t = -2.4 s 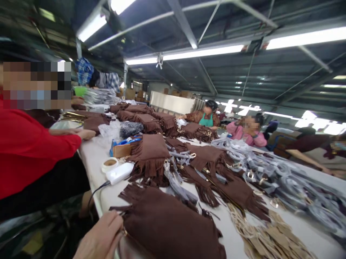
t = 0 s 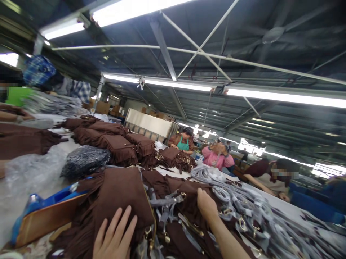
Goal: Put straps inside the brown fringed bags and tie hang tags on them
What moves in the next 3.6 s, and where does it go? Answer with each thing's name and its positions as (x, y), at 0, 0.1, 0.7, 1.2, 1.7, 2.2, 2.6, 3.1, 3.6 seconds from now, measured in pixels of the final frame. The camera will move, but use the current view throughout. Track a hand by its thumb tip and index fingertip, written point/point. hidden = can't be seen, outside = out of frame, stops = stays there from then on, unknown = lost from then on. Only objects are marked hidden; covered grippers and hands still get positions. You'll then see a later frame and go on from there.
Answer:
brown fringed bag: (188, 201) (200, 209) (235, 258) outside outside outside outside outside outside
right hand: (202, 195)/(198, 196) (217, 189)/(211, 189) unknown

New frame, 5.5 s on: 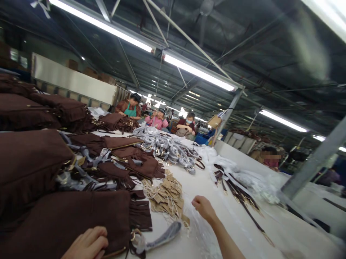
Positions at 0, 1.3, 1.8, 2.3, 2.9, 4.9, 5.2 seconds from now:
coiled plastic-wrapped strap with gold clasps: hidden hidden hidden hidden hidden (136, 183) (108, 211)
right hand: (194, 203)/(194, 208) (189, 197)/(193, 199) (180, 197)/(182, 198) (181, 199)/(184, 202) (176, 188)/(172, 181) (134, 167)/(134, 174) (131, 179)/(131, 191)

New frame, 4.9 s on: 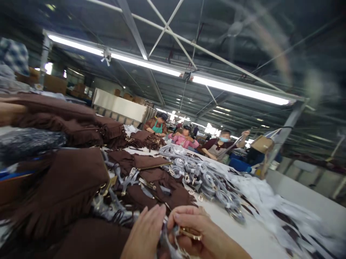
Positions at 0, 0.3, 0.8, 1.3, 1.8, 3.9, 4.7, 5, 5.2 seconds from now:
brown fringed bag: (95, 242) (95, 242) (95, 242) (95, 242) (95, 242) (118, 256) (123, 251) (121, 249) (123, 245)
coiled plastic-wrapped strap with gold clasps: (174, 241) outside outside outside outside hidden outside outside hidden
thin clear plastic tag fastener: hidden (171, 226) (141, 257) (146, 241) outside hidden hidden hidden hidden
left hand: (163, 249)/(167, 216) outside outside outside outside outside outside outside outside
right hand: (172, 213)/(171, 223) (169, 236)/(167, 252) outside (151, 251)/outside outside unknown

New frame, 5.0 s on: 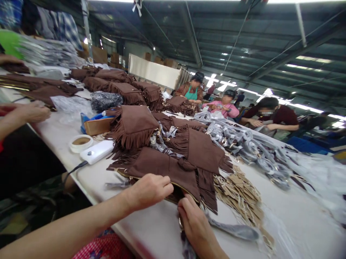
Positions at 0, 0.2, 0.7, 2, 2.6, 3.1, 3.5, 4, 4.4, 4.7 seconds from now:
coiled plastic-wrapped strap with gold clasps: (187, 246) (190, 249) (194, 246) (209, 234) stops
left hand: (166, 188)/(165, 190) (160, 184)/(166, 185) (172, 188)/(177, 188) unknown
right hand: (184, 205)/(180, 214) (187, 202)/(185, 212) (189, 201)/(188, 209) (196, 195)/(194, 200) (199, 197)/(192, 194) (199, 196)/(190, 189) (201, 188)/(195, 189) (216, 181)/(206, 183) (215, 180)/(205, 183) (206, 183)/(200, 187)

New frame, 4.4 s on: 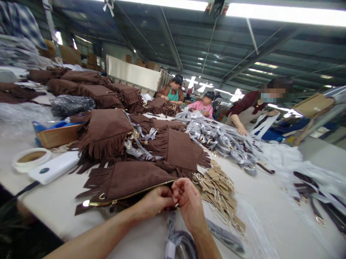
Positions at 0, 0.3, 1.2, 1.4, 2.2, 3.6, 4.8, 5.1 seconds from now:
left hand: (179, 203)/(173, 205) (176, 200)/(170, 203) (175, 197)/(172, 198) (174, 194)/(173, 197) (171, 191)/(171, 196) (169, 192)/(171, 199) (169, 189)/(173, 189) (169, 189)/(174, 187)
right hand: (186, 181)/(178, 185) (177, 186)/(174, 191) (178, 187)/(175, 192) (179, 188)/(175, 192) (175, 193)/(173, 199) stops

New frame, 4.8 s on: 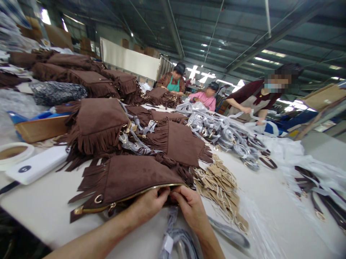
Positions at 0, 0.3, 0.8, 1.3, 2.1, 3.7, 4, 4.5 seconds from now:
brown fringed bag: (136, 178) (137, 178) (136, 177) (136, 178) (137, 184) (144, 185) (150, 187) (147, 189)
coiled plastic-wrapped strap with gold clasps: (178, 240) (178, 240) (178, 240) (178, 240) hidden (160, 232) hidden hidden
left hand: (169, 188)/(173, 188) (169, 188)/(174, 185) (169, 189)/(174, 191) (169, 190)/(176, 191) (129, 204)/(144, 191) (124, 185)/(132, 183) (126, 193)/(137, 193) (126, 211)/(136, 197)

